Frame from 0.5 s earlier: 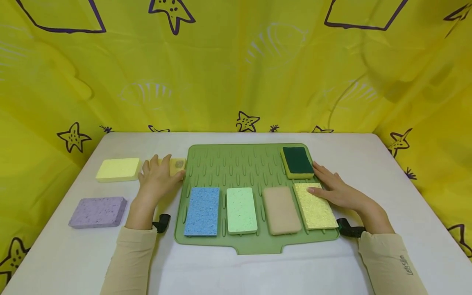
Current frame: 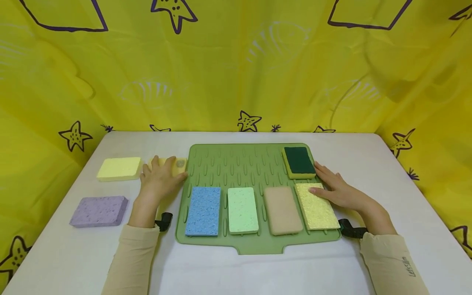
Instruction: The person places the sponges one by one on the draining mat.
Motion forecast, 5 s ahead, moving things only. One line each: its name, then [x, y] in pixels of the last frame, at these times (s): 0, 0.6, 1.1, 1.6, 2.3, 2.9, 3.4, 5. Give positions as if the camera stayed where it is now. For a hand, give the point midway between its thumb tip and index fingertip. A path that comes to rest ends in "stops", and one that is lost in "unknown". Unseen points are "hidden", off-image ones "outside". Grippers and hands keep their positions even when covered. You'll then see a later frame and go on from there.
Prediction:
yellow sponge with gray round spot: [169, 167] [166, 167] [166, 167] [166, 165] [178, 159] [193, 155] [207, 153] [240, 159]
left hand: [182, 165] [184, 165] [182, 163] [180, 159] [190, 155] [205, 154] [218, 155] [251, 164]

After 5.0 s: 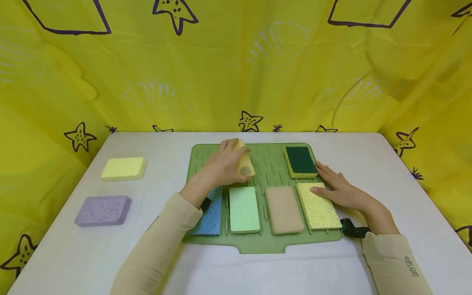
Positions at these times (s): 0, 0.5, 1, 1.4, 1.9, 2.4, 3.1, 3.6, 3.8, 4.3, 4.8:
yellow sponge with gray round spot: [240, 158] [250, 161] [259, 165] [265, 164] [268, 163] stops
left hand: [253, 163] [262, 167] [272, 169] [278, 168] [282, 166] [286, 165] [286, 163] [272, 151] [264, 149] [248, 148] [227, 155]

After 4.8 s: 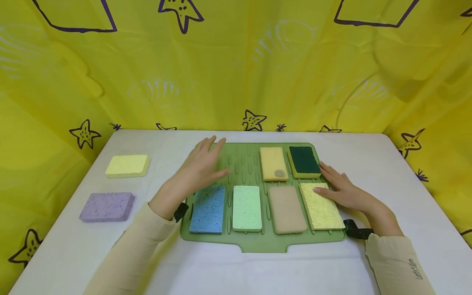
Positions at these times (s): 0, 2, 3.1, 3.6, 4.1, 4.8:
purple sponge: [107, 206] [107, 206] [107, 206] [108, 207] [107, 204] [118, 196]
left hand: [231, 154] [170, 177] [139, 188] [127, 192] [123, 195] [135, 190]

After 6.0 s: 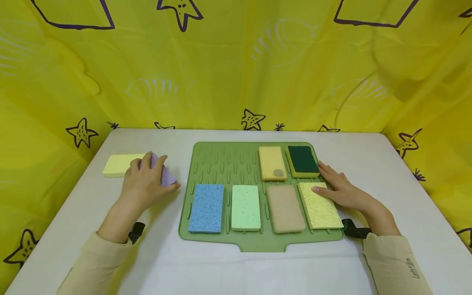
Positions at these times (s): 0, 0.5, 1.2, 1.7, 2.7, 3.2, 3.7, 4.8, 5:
purple sponge: [157, 171] [177, 166] [200, 164] [216, 162] [233, 161] [240, 160] stops
left hand: [173, 171] [190, 166] [212, 162] [228, 162] [245, 164] [253, 162] [257, 164] [257, 162] [254, 160]

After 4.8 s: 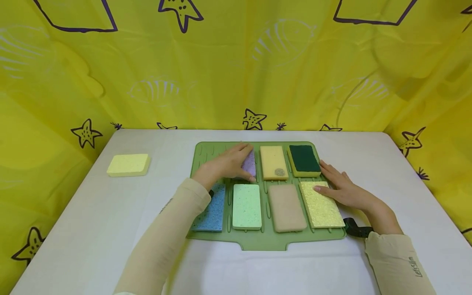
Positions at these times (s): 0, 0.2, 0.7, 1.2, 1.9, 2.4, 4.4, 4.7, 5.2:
pale yellow sponge: [128, 165] [128, 165] [128, 165] [128, 165] [128, 165] [128, 165] [129, 162] [130, 161] [140, 155]
left hand: [258, 162] [255, 160] [237, 150] unknown

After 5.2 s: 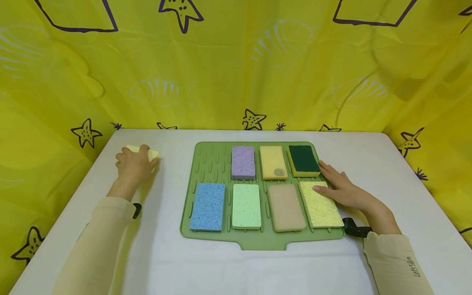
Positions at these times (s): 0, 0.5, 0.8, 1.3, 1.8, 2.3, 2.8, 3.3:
pale yellow sponge: [140, 155] [158, 152] [168, 150] [183, 150] [198, 157] [209, 161] [210, 163] hidden
left hand: [155, 154] [170, 151] [177, 149] [193, 153] [209, 160] [218, 161] [221, 163] unknown

